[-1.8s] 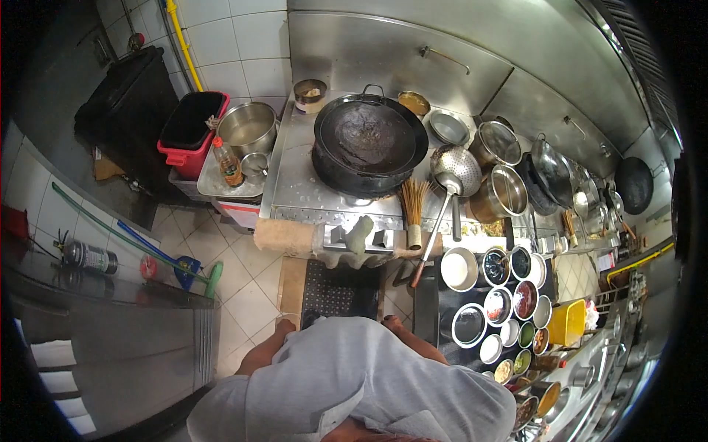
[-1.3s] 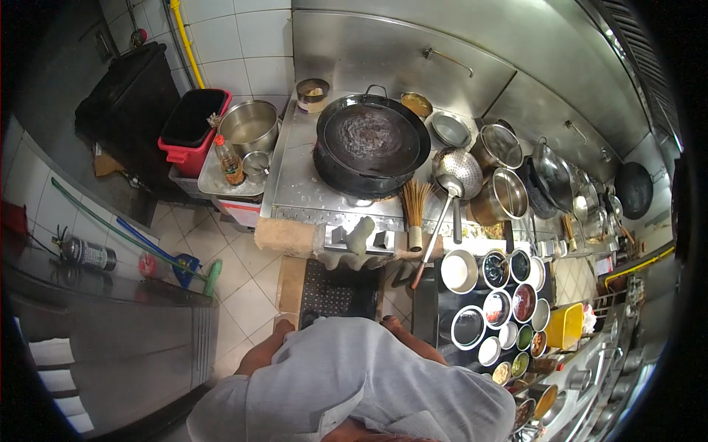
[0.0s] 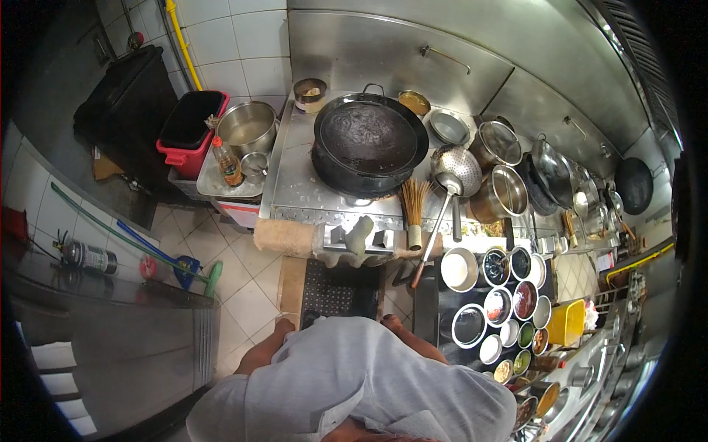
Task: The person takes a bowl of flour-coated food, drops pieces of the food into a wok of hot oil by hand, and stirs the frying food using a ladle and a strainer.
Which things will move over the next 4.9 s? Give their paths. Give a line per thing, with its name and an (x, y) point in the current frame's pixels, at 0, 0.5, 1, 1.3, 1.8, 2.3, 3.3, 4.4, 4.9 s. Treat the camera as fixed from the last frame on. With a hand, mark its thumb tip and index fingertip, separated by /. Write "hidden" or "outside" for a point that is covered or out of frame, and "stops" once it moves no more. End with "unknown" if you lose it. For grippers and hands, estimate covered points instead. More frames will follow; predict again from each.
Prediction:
left hand: (293, 326)/(290, 327) (293, 327)/(292, 328) (294, 329)/(291, 329) (294, 328)/(291, 328) (294, 326)/(292, 328) (293, 328)/(291, 329) (293, 327)/(291, 329) (293, 330)/(290, 330) (282, 336)/(280, 335)

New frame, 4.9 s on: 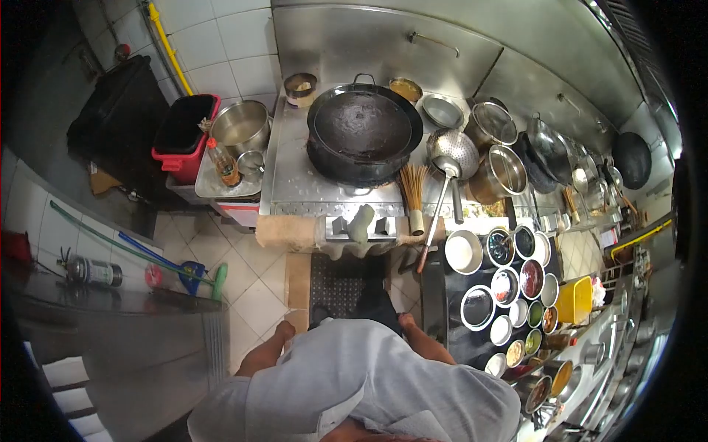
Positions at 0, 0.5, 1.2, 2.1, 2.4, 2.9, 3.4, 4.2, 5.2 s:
left hand: (292, 333)/(290, 332) (315, 324)/(311, 326) (320, 306)/(315, 309) (299, 304)/(295, 305) (300, 307)/(296, 309) stops
right hand: (396, 315)/(396, 316) (397, 298)/(396, 296) (410, 292)/(408, 293) (391, 292)/(390, 292) (390, 292)/(390, 294) (392, 297)/(392, 298) (391, 291)/(390, 292) (392, 295)/(393, 299) (392, 296)/(392, 300)

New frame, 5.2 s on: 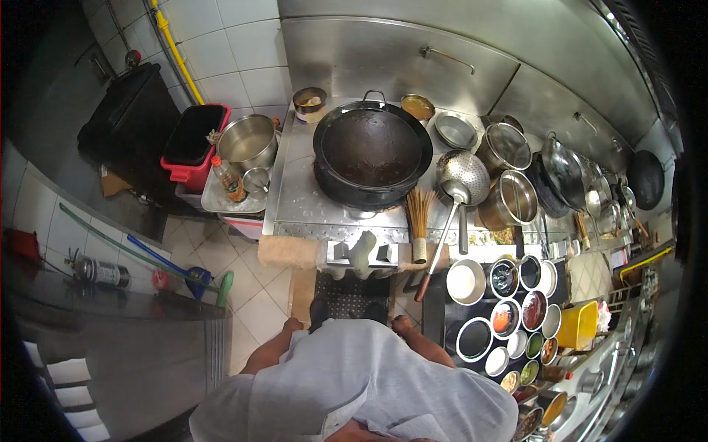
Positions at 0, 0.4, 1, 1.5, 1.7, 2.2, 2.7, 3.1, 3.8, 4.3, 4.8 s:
metal bowl of flour-coated food: hidden hidden outside outside outside outside outside (424, 434) (305, 255) (273, 237) (277, 232)
left hand: (299, 327)/(298, 327) (301, 327)/(298, 326) (316, 304)/(313, 304) (394, 355)/(391, 354) (428, 419)/(427, 416) outside outside (416, 412)/(413, 411) (267, 292)/(271, 288) (269, 283)/(265, 276) (282, 280)/(282, 278)
right hand: (391, 320)/(391, 324) (392, 318)/(391, 321) (406, 373)/(407, 369) outside outside outside outside outside (342, 297)/(342, 290) (315, 239)/(316, 238) (324, 224)/(323, 212)

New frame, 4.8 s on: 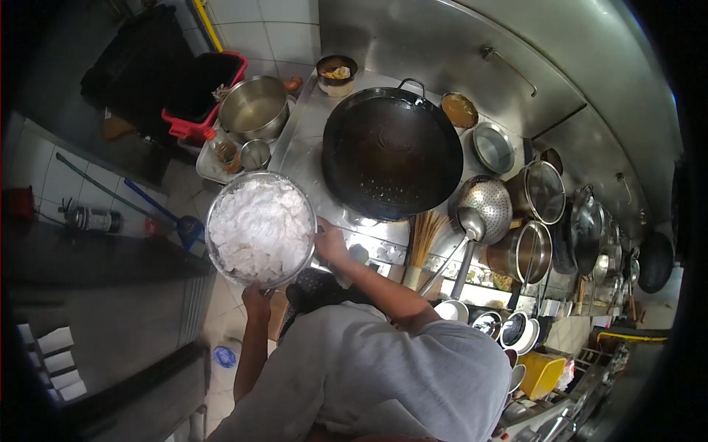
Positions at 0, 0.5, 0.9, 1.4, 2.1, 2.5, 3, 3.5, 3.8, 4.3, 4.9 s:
piece of flour-coated food: hidden hidden hidden hidden hidden hidden (276, 231) (269, 218) (316, 151) (349, 135) (344, 137)
right hand: (313, 235)/(316, 219) (313, 237)/(313, 222) (313, 245)/(316, 231) (272, 242)/(268, 230) (275, 222)/(268, 217) (269, 242)/(267, 230) (280, 236)/(277, 223) (281, 218)/(279, 209) (329, 149)/(326, 140) (355, 125)/(355, 119) (344, 118)/(342, 114)

